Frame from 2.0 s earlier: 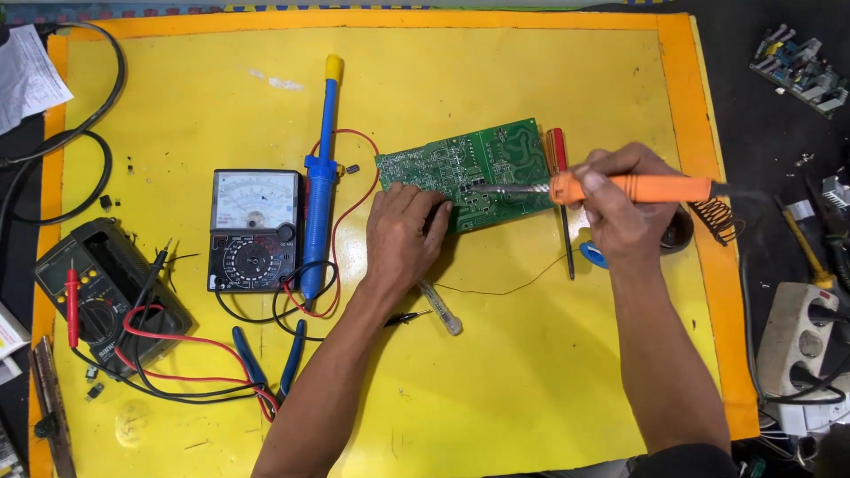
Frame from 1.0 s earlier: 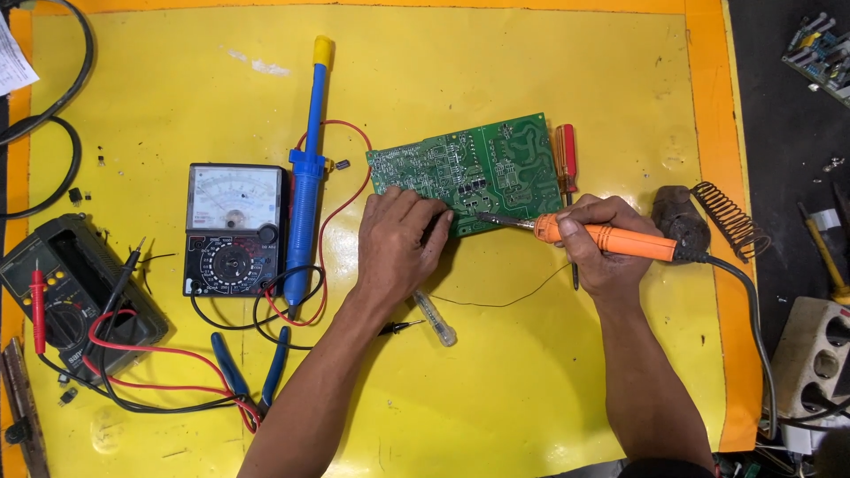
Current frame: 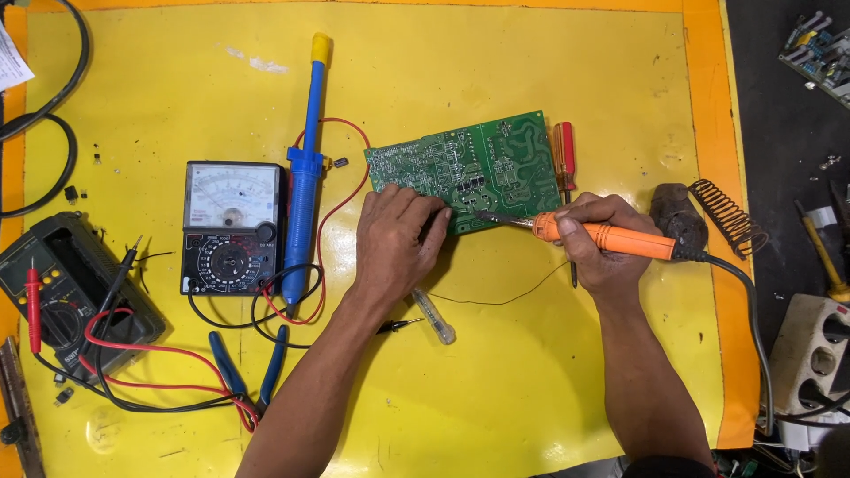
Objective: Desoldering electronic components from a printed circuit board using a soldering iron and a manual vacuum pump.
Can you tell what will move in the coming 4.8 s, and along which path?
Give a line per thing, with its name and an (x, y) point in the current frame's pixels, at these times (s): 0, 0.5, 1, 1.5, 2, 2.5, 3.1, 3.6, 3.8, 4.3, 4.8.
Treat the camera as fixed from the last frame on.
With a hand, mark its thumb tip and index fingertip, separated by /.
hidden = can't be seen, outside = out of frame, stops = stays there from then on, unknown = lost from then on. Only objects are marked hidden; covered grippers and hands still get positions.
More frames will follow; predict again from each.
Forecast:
orange soldering iron: (584, 234) (583, 233) (622, 224) (658, 197) (674, 196) (627, 219) (720, 206) (618, 228) (598, 232) (580, 227) (581, 226)
blue desoldering pump with yellow cap: (305, 163) (305, 163) (304, 162) (284, 138) (447, 251) (465, 279) (453, 272) (290, 197) (317, 205) (336, 220) (343, 215)
left hand: (446, 210)/(442, 207) (444, 208)/(439, 207) (324, 194)/(290, 165) (312, 179)/(258, 139) (428, 217)/(431, 215) (442, 262)/(451, 271) (437, 256)/(434, 265) (287, 220)/(302, 161) (313, 221)/(327, 161) (329, 248)/(329, 166) (334, 245)/(337, 165)
right hand: (562, 218)/(566, 221) (561, 217)/(565, 221) (609, 209)/(606, 207) (672, 204)/(672, 180) (744, 228)/(695, 179) (680, 257)/(640, 209) (770, 242)/(738, 211) (617, 209)/(610, 217) (588, 218)/(581, 222) (566, 214)/(561, 221) (566, 210)/(563, 218)

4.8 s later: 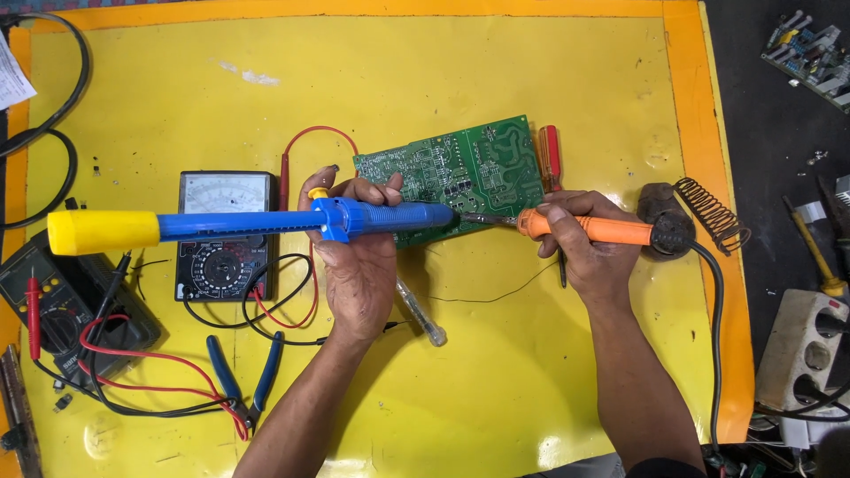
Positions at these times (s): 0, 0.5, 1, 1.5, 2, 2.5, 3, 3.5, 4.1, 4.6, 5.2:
orange soldering iron: (564, 226) (564, 226) (660, 192) (492, 262) (646, 197) (589, 212) (585, 216) (585, 216) (586, 215) (599, 214) (597, 215)
blue desoldering pump with yellow cap: (328, 219) (335, 217) (403, 271) (449, 317) (321, 260) (334, 221) (337, 215) (340, 213) (352, 216) (338, 214) (450, 302)
left hand: (317, 247)/(322, 171) (326, 250)/(327, 180) (401, 273)/(399, 237) (459, 306)/(471, 286) (373, 284)/(358, 213) (335, 254)/(329, 185) (338, 241)/(336, 179) (340, 239)/(341, 179) (356, 237)/(349, 170) (326, 234)/(329, 176) (434, 310)/(447, 281)
right hand: (549, 210)/(547, 218) (554, 209)/(549, 215) (693, 224)/(671, 176) (512, 301)/(483, 243) (656, 181)/(649, 187) (579, 193)/(584, 208) (573, 196)/(575, 209) (575, 197)/(577, 211) (575, 194)/(575, 201) (593, 193)/(588, 201) (654, 237)/(598, 196)

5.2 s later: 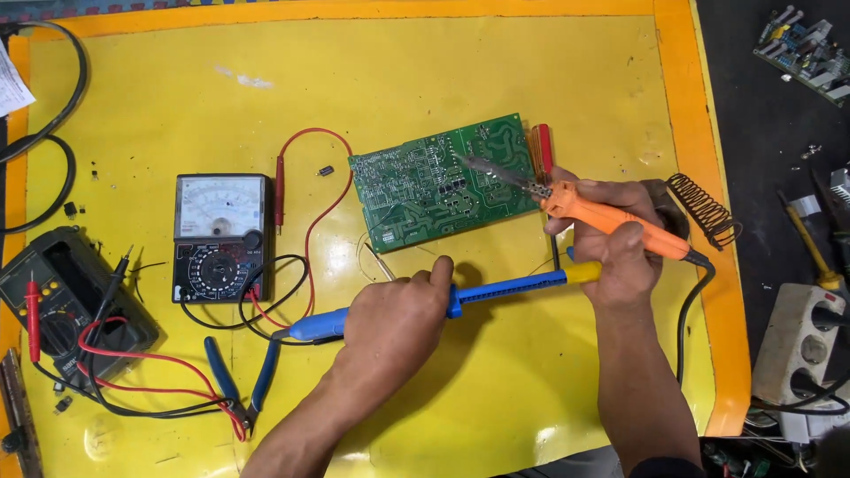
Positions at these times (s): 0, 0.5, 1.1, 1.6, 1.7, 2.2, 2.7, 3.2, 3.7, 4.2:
orange soldering iron: (587, 211) (507, 247) (599, 205) (583, 204) (586, 207) (529, 211) (565, 219) (581, 219) stops
blue desoldering pump with yellow cap: (445, 300) (449, 315) (320, 233) (333, 215) (329, 210) (317, 201) (297, 204) (342, 225) (345, 224) (361, 225)
left hand: (429, 309)/(442, 280) (455, 305)/(467, 283) (301, 265)/(319, 193) (322, 236)/(323, 175) (313, 228)/(323, 171) (281, 214)/(325, 169) (266, 222)/(295, 169) (340, 253)/(330, 182) (342, 252)/(334, 180) (363, 248)/(356, 181)
right hand: (643, 232)/(588, 193) (531, 276)/(496, 231) (594, 186)/(593, 193) (576, 188)/(572, 197) (579, 188)/(577, 198) (506, 228)/(513, 203) (548, 233)/(545, 214) (573, 224)/(560, 217) stops

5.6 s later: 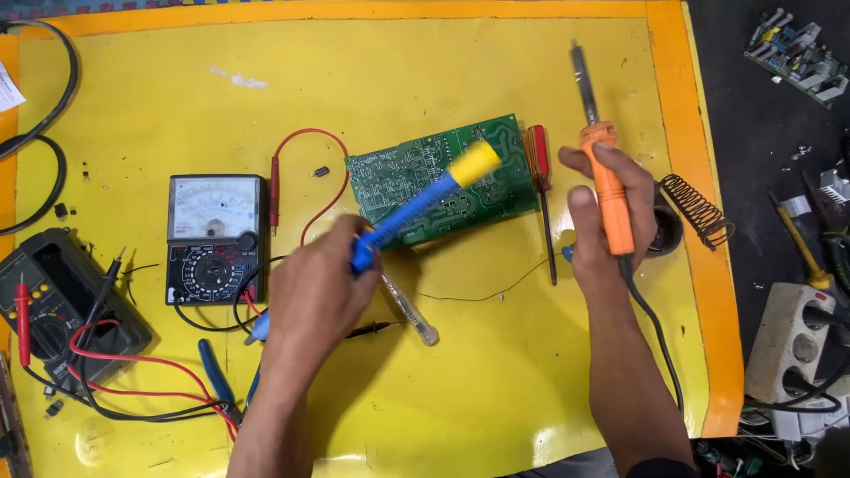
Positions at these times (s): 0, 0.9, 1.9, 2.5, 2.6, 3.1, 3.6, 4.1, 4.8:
orange soldering iron: (603, 159) (522, 188) (585, 217) (552, 223) stops
blue desoldering pump with yellow cap: (361, 252) (327, 217) (243, 257) (291, 218) (290, 218) (292, 216) (293, 215) (291, 214) (285, 211)
green printed circuit board: (442, 181) (437, 218) (433, 207) stops
left hand: (376, 277)/(365, 243) (359, 218)/(332, 188) (222, 303)/(252, 198) (277, 237)/(289, 189) (280, 241)/(291, 190) (281, 240)/(292, 188) (283, 236)/(295, 186) (276, 233)/(281, 179) (266, 230)/(277, 176)
right hand: (572, 192)/(590, 150) (492, 231)/(503, 179) (589, 205)/(573, 205) (545, 216)/(537, 219) (546, 215)/(538, 218) (548, 213)/(539, 215) (546, 214)/(536, 216) (543, 213)/(534, 216) (537, 234)/(540, 223)

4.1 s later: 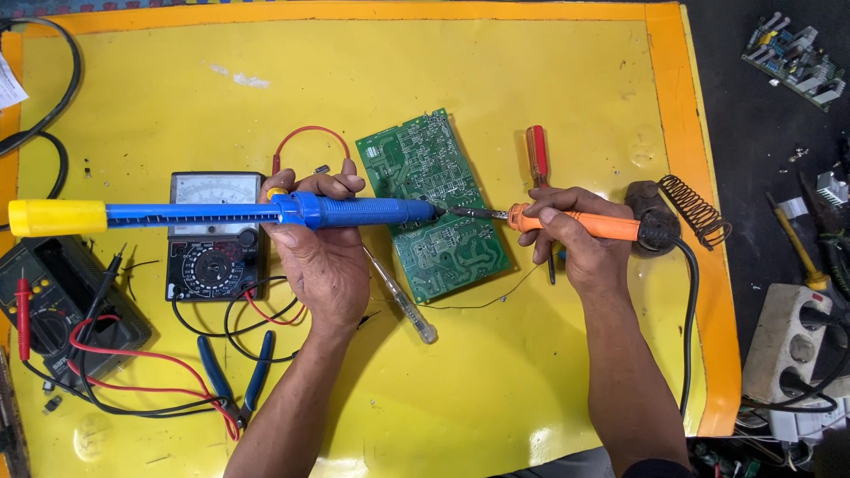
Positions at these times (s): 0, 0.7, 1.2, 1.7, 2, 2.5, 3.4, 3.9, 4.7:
orange soldering iron: (549, 220) (551, 225) (541, 237) (542, 229) (559, 204) (553, 211) (551, 218) (575, 212) (467, 274)
blue desoldering pump with yellow cap: (294, 210) (287, 208) (289, 207) (288, 205) (286, 205) (286, 206) (295, 204) (269, 216) (420, 315)
left hand: (278, 228)/(283, 175) (268, 226)/(280, 172) (269, 224)/(281, 172) (267, 223)/(280, 170) (263, 223)/(277, 169) (264, 223)/(277, 170) (275, 221)/(287, 169) (247, 233)/(255, 180) (438, 309)/(444, 305)
right hand: (543, 213)/(534, 216) (537, 233)/(540, 223) (525, 246)/(527, 234) (534, 230)/(531, 221) (547, 216)/(550, 191) (544, 208)/(541, 199) (538, 212)/(535, 204) (566, 203)/(562, 196) (493, 319)/(473, 264)

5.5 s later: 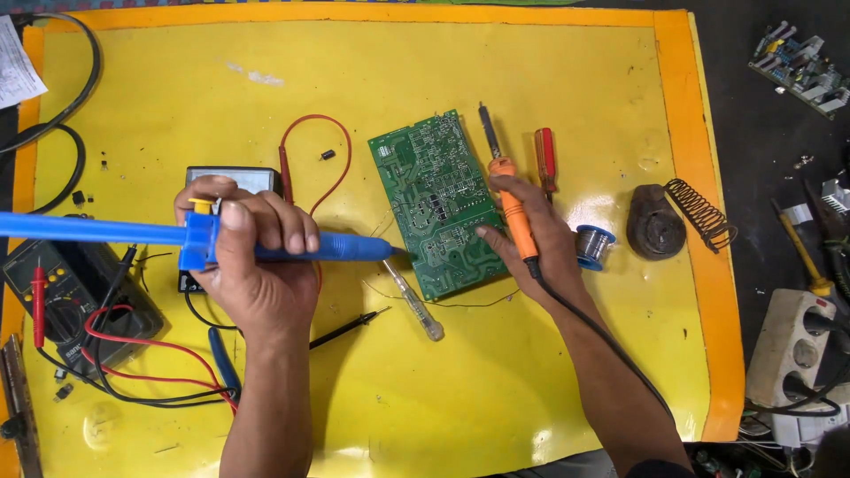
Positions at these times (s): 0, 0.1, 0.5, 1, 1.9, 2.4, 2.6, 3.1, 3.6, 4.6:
orange soldering iron: (510, 195) (499, 207) (533, 210) (563, 236) (553, 237) (555, 237) (554, 237) (554, 237) (611, 224) (567, 226)
blue desoldering pump with yellow cap: (203, 240) (214, 221) (257, 206) (312, 218) (311, 215) (311, 217) (311, 217) (315, 219) (245, 245) (444, 294)
green printed circuit board: (444, 206) (441, 212) (439, 226) stops
left hand: (238, 204)/(226, 195) (228, 189)/(237, 180) (215, 221)/(266, 169) (299, 236)/(314, 187) (298, 233)/(316, 184) (299, 237)/(314, 183) (300, 236)/(315, 185) (299, 239)/(319, 187) (225, 258)/(237, 203) (443, 298)/(442, 286)
right hand: (479, 234)/(495, 185) (481, 246)/(485, 198) (507, 233)/(519, 199) (569, 219)/(551, 226) (558, 221)/(539, 227) (559, 222)/(540, 227) (558, 221)/(539, 227) (557, 222)/(544, 232) (623, 218)/(610, 217) (585, 255)/(566, 223)

